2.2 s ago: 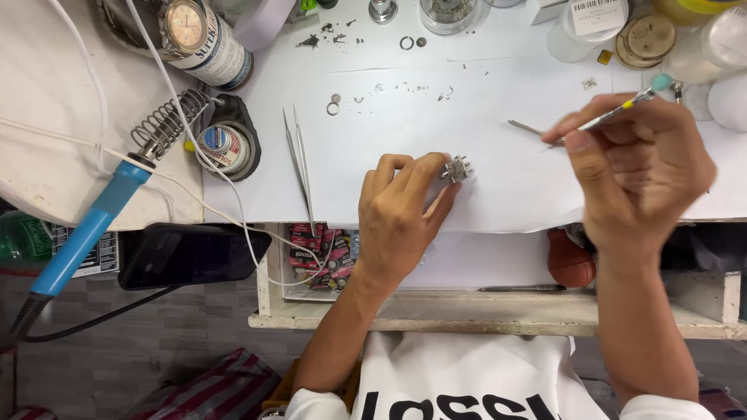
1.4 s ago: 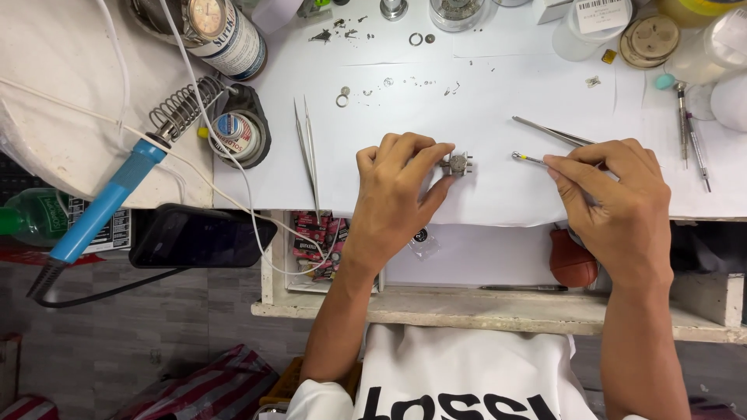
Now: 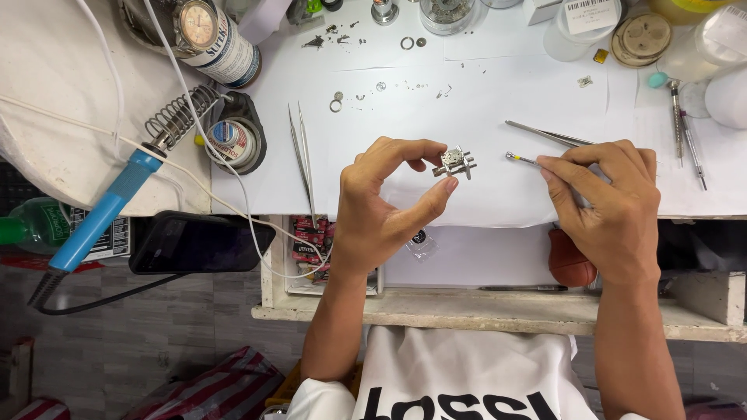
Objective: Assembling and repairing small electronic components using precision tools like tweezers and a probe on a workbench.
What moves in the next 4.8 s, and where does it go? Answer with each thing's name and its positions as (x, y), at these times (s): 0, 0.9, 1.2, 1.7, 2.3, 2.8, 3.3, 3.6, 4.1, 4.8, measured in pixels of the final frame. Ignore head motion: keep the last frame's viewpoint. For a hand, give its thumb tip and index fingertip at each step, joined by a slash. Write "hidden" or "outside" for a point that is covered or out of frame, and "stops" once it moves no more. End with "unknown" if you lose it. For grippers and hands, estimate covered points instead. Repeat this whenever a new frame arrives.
precision screwdriver with yellow band: (532, 162) (523, 144) stops
long steel tweezers: (560, 138) (560, 138) (574, 144) (653, 181) (596, 188) (609, 179) (589, 181) (591, 178) (582, 176) (578, 176)
left hand: (452, 182)/(441, 155) (451, 185)/(438, 161) (450, 183)/(435, 177) (428, 182)/(446, 184) (436, 177)/(448, 181) (444, 179)/(450, 161) (450, 180)/(455, 165) stops
right hand: (548, 161)/(544, 161) (554, 162)/(554, 153) (587, 152)/(582, 135) (714, 176)/(689, 171) (522, 188)/(527, 184) (515, 186)/(533, 179) (504, 183)/(513, 184) stops

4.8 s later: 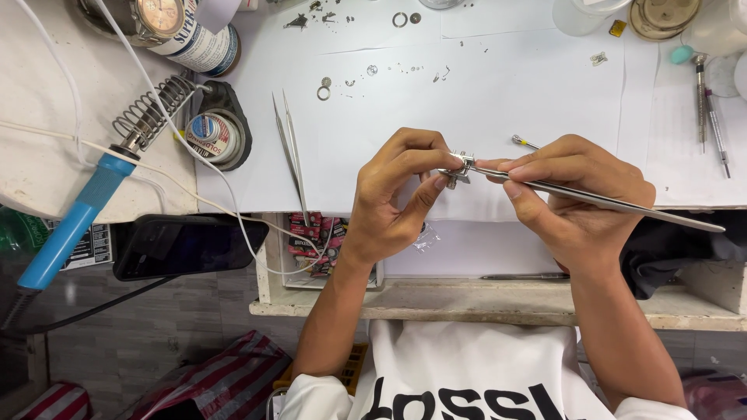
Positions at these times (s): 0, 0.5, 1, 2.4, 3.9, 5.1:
long steel tweezers: (596, 198) (600, 195) (602, 165) (588, 178) (580, 224) (576, 223)
left hand: (444, 174)/(457, 162) (444, 171)/(455, 158) (432, 173)/(439, 160) (433, 174)/(443, 161) (463, 173)/(470, 161) (463, 173)/(468, 161)
right hand: (504, 176)/(514, 179) (509, 174)/(522, 170) (531, 173)/(536, 155) (520, 172)/(517, 178) (509, 191)/(520, 189) (508, 189)/(515, 188)

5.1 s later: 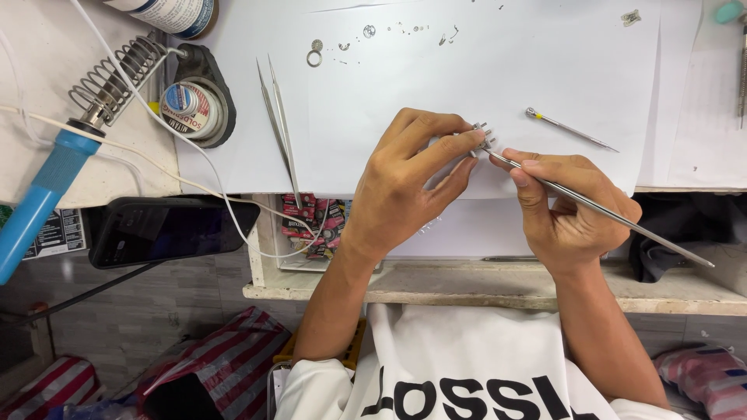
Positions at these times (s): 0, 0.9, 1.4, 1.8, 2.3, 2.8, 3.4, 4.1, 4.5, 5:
precision screwdriver with yellow band: (571, 131) (571, 131) (571, 131) (571, 131) (565, 94) (527, 115) (524, 120) (510, 123) stops
long steel tweezers: (599, 208) (599, 210) (687, 68) (609, 95) (596, 98) stops
right hand: (522, 169)/(530, 167) (524, 168)/(532, 166) (689, 104)/(694, 81) (614, 116)/(633, 90) (544, 105)/(578, 91) (509, 123)/(567, 106) (504, 126)/(556, 109) (506, 126)/(531, 109) (506, 125)/(542, 105) (504, 126)/(538, 107)

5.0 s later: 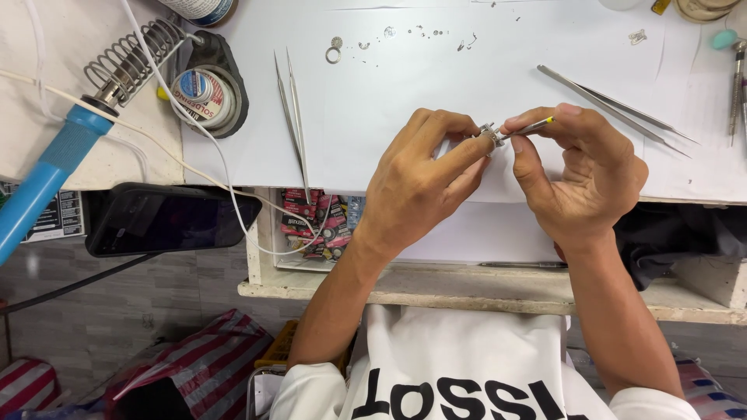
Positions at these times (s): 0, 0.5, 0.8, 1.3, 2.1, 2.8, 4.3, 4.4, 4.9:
precision screwdriver with yellow band: (533, 127) (539, 127) (539, 123) (538, 122) (537, 124) (537, 124) (568, 129) stops
long steel tweezers: (614, 107) (614, 107) (614, 107) (614, 107) (614, 107) (614, 107) (642, 140) (629, 164) (614, 169)
right hand: (520, 130)/(560, 112) (520, 132)/(569, 117) (519, 132)/(569, 111) (519, 128)/(567, 105) (518, 129)/(566, 109) (515, 128)/(555, 121) (636, 144)/(646, 132) (585, 158)/(606, 151) (569, 152)/(592, 154)

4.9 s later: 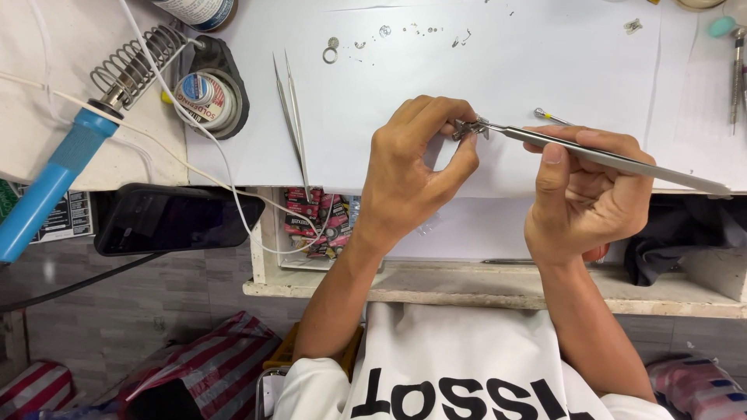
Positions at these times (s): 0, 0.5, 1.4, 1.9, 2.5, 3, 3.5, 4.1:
long steel tweezers: (607, 159) (608, 156) (613, 159) (615, 158) (612, 159) (640, 131) (619, 121) (618, 123)
right hand: (561, 143)/(584, 144) (564, 140)/(582, 143) (570, 145)/(592, 145) (569, 144)/(590, 146) (569, 146)/(589, 146) (631, 128)/(657, 118) (536, 111)/(579, 114) (526, 114)/(568, 119)

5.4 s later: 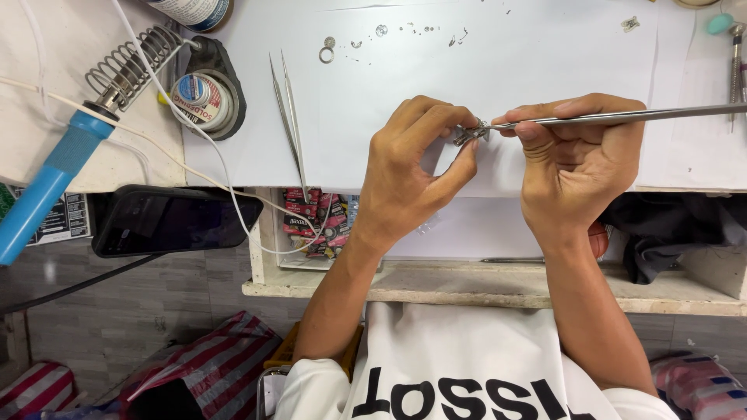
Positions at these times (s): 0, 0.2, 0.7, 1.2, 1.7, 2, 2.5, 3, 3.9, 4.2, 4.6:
small metal holder with watch movement: (473, 133) (472, 133) (472, 135) (472, 135) (471, 137) (474, 134) (481, 138) (714, 217) (479, 93) (474, 100) (475, 104)
long steel tweezers: (620, 117) (621, 115) (620, 118) (618, 121) (616, 128) (624, 162) (656, 208) outside (652, 127) (616, 155) (602, 165)
left hand: (471, 145)/(472, 133) (471, 145)/(472, 133) (472, 144)/(473, 132) (470, 146)/(472, 132) (468, 146)/(474, 132) (466, 145)/(471, 135) (484, 149)/(486, 124) (672, 253)/(741, 181) (475, 114)/(477, 64) (466, 115)/(478, 82) (468, 114)/(475, 84)
right hand: (524, 112)/(567, 115) (524, 111)/(565, 115) (526, 113)/(567, 117) (523, 113)/(564, 119) (534, 119)/(578, 121) (558, 140)/(616, 139) (589, 181)/(620, 171) outside (551, 115)/(565, 102) (532, 123)/(538, 118) (524, 126)/(527, 122)

